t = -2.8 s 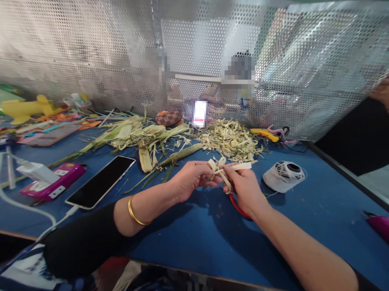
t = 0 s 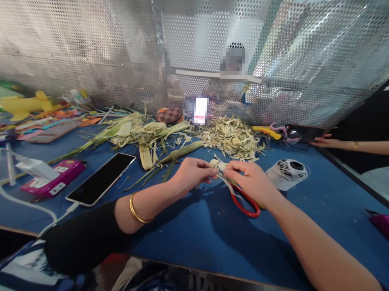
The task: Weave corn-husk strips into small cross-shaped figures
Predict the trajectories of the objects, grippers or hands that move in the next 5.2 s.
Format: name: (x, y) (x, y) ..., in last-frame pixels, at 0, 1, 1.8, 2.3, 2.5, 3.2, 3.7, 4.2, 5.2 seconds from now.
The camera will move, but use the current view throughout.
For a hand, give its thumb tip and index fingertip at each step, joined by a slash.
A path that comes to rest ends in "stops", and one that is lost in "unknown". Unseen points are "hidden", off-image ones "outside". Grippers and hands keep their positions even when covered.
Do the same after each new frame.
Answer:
woven corn-husk strips: (219, 168) (221, 181) (227, 188) (219, 169) (220, 173) (215, 165) (211, 169) (210, 164) (219, 175)
left hand: (219, 172)/(217, 176) (218, 182)/(216, 190) (231, 199)/(225, 203) (223, 176)/(218, 181) (224, 178)/(220, 183) (222, 170)/(216, 173) (216, 166)/(217, 167) (215, 160)/(215, 166) (222, 175)/(219, 179)
right hand: (223, 171)/(230, 182) (219, 171)/(220, 178) (234, 153)/(233, 162) (227, 169)/(227, 177) (226, 171)/(229, 183) (214, 180)/(213, 183) (204, 202)/(202, 203) (221, 170)/(223, 175) (227, 165)/(228, 173)

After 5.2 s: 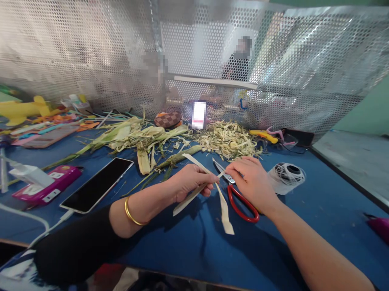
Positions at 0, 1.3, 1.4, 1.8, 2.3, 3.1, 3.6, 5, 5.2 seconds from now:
woven corn-husk strips: (217, 180) (212, 175) (210, 169) (208, 170) (209, 167) (212, 173) (213, 173) (214, 178) (212, 178)
left hand: (221, 180)/(217, 184) (221, 172)/(220, 179) (217, 171)/(217, 174) (217, 169)/(213, 170) (213, 163)/(214, 168) (216, 171)/(212, 177) (218, 165)/(212, 177) (220, 174)/(218, 186) (219, 172)/(215, 182)
right hand: (226, 170)/(226, 178) (224, 176)/(215, 172) (216, 186)/(205, 180) (210, 193)/(205, 191) (221, 176)/(217, 166) (220, 181)/(226, 192) (221, 170)/(220, 172) (220, 172)/(216, 176) (220, 173)/(219, 180)

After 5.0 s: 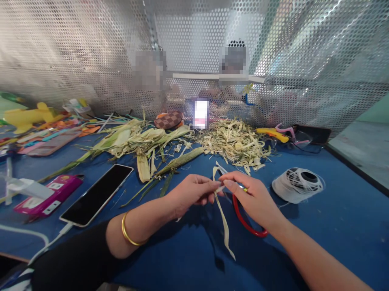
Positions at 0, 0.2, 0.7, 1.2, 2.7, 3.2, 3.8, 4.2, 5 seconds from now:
woven corn-husk strips: (217, 189) (215, 189) (217, 195) (216, 195) (213, 188) (221, 184) (210, 183) (221, 183) (221, 184)
left hand: (224, 185)/(221, 197) (222, 182)/(218, 193) (223, 190)/(218, 204) (219, 191)/(219, 206) (217, 174)/(219, 190) (222, 185)/(222, 190) (215, 178)/(208, 181) (222, 192)/(221, 196) (224, 191)/(220, 190)
right hand: (223, 182)/(219, 186) (223, 183)/(222, 190) (224, 181)/(222, 185) (225, 188)/(223, 192) (219, 193)/(214, 194) (221, 179)/(223, 188) (217, 196)/(205, 190) (224, 183)/(225, 190) (219, 182)/(221, 189)

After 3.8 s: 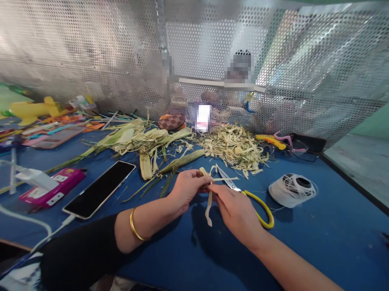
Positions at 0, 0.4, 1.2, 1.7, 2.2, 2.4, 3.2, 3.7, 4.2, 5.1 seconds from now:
woven corn-husk strips: (211, 183) (221, 183) (221, 184) (219, 185) (221, 184) (220, 180) (222, 192) (225, 209) (225, 207) (216, 184)
left hand: (215, 178)/(208, 181) (222, 192)/(221, 195) (224, 192)/(220, 190) (220, 182)/(216, 182) (222, 187)/(219, 187) (220, 183)/(216, 184) (222, 194)/(224, 195) (224, 215)/(229, 218) (230, 212)/(224, 217) (223, 187)/(217, 192)
right hand: (217, 195)/(205, 190) (224, 184)/(225, 190) (219, 183)/(221, 189) (224, 189)/(219, 192) (229, 179)/(231, 186) (228, 183)/(230, 190) (226, 183)/(224, 186) (228, 177)/(233, 189) (229, 175)/(231, 185) (223, 192)/(216, 187)

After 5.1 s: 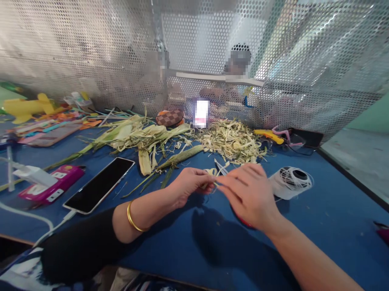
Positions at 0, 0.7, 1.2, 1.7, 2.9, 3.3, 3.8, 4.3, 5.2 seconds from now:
woven corn-husk strips: (214, 177) (209, 176) (210, 176) (214, 177) (220, 200) (221, 195) (218, 186) (219, 189) (220, 186)
left hand: (222, 180)/(216, 185) (222, 174)/(213, 178) (219, 169)/(212, 177) (224, 177)/(212, 182) (224, 196)/(224, 203) (227, 199)/(225, 207) (223, 174)/(225, 192) (229, 196)/(219, 201) (225, 182)/(222, 194)
right hand: (221, 184)/(214, 180) (198, 216)/(198, 217) (221, 179)/(222, 185) (231, 180)/(238, 192) (217, 181)/(216, 187) (221, 178)/(223, 185) (227, 173)/(221, 177) (220, 180)/(218, 185) (223, 175)/(225, 185)

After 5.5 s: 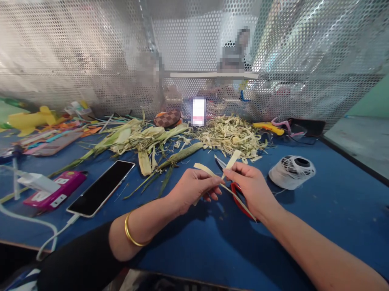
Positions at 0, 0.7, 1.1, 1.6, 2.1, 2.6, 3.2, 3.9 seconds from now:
woven corn-husk strips: (221, 180) (211, 166) (211, 167) (209, 162) (213, 151) (216, 172) (214, 177) (210, 179)
left hand: (227, 178)/(221, 191) (217, 171)/(216, 171) (217, 171)/(216, 173) (213, 166)/(216, 168) (195, 165)/(197, 155) (221, 172)/(221, 176) (225, 177)/(224, 182) (218, 178)/(218, 186)
right hand: (222, 169)/(230, 179) (213, 189)/(204, 184) (211, 189)/(208, 191) (215, 179)/(217, 176) (236, 160)/(233, 164) (227, 170)/(222, 174) (225, 169)/(226, 175) (244, 154)/(243, 157)

